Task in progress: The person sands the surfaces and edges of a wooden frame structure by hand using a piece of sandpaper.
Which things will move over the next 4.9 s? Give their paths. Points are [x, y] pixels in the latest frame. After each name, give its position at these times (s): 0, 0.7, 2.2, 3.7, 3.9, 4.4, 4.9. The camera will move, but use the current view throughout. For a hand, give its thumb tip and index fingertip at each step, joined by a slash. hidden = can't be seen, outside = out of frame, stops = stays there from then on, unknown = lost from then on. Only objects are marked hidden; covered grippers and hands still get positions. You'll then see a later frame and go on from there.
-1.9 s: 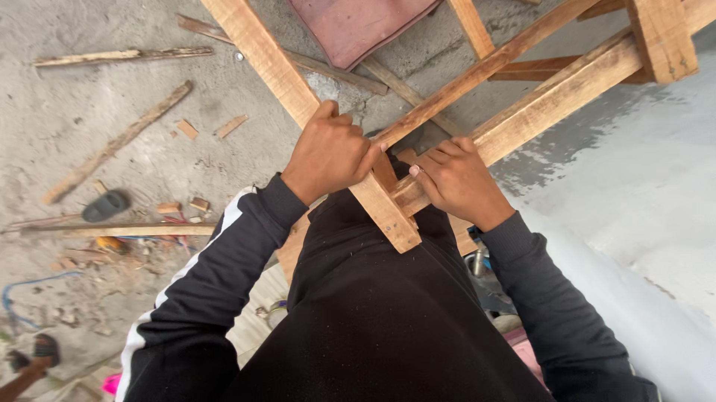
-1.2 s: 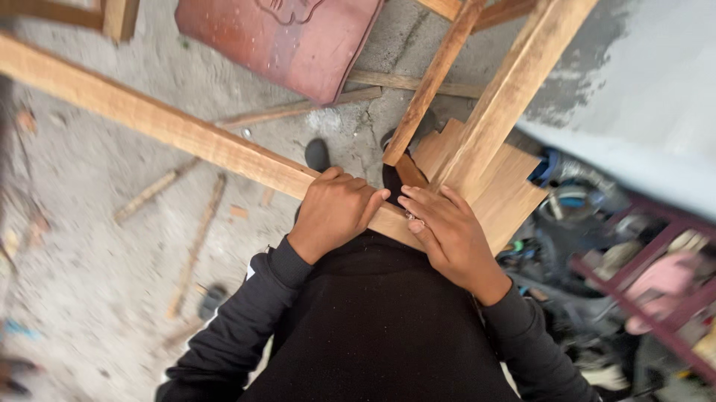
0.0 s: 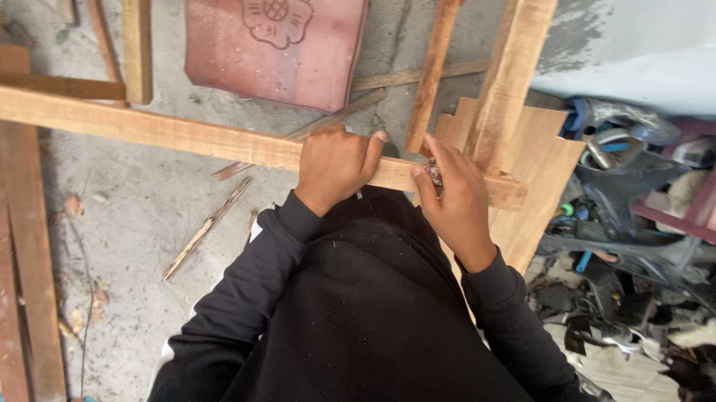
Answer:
small worn piece of sandpaper: [434, 172] [349, 160] hidden [346, 167] [375, 170] [303, 162] [258, 139]
left hand: [383, 135]/[359, 156] [273, 114]/[264, 138] [272, 117]/[264, 143] [268, 126]/[270, 127] [261, 141]/[266, 119] [242, 158]/[244, 116] [201, 139]/[207, 121]
right hand: [415, 173]/[430, 137] [334, 155]/[337, 124] [342, 154]/[348, 154] [357, 183]/[366, 145] [359, 177]/[371, 137] [284, 164]/[307, 121] [249, 144]/[258, 124]

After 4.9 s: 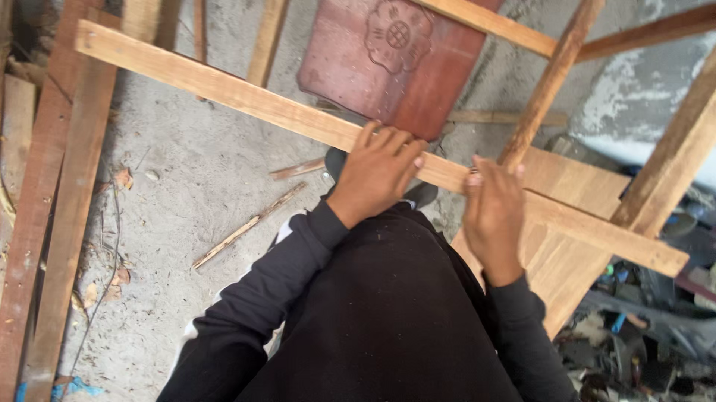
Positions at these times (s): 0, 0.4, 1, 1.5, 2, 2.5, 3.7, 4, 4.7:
small worn piece of sandpaper: [474, 172] [443, 158] [398, 137] [532, 184] [593, 208] [576, 207] [446, 152] [409, 136] [374, 123]
left hand: [420, 161]/[421, 145] [388, 151]/[388, 130] [387, 145]/[385, 127] [414, 148]/[407, 131] [505, 169]/[483, 174] [501, 164]/[477, 175] [369, 108]/[355, 124] [334, 99]/[338, 100] [246, 53]/[258, 61]
right hand: [471, 175]/[472, 158] [448, 153]/[444, 150] [405, 134]/[403, 141] [526, 180]/[519, 176] [603, 205]/[578, 203] [589, 207]/[575, 211] [467, 150]/[460, 161] [410, 134]/[406, 133] [379, 118]/[379, 124]

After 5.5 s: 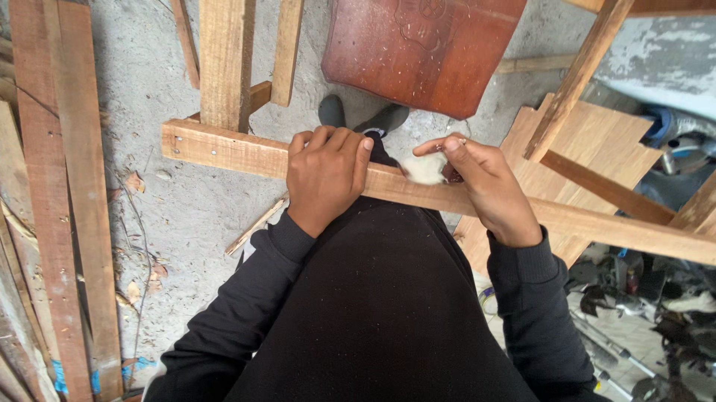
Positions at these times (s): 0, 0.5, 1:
right hand: [450, 147]/[422, 160] [436, 154]/[422, 149] [424, 194]/[419, 179]

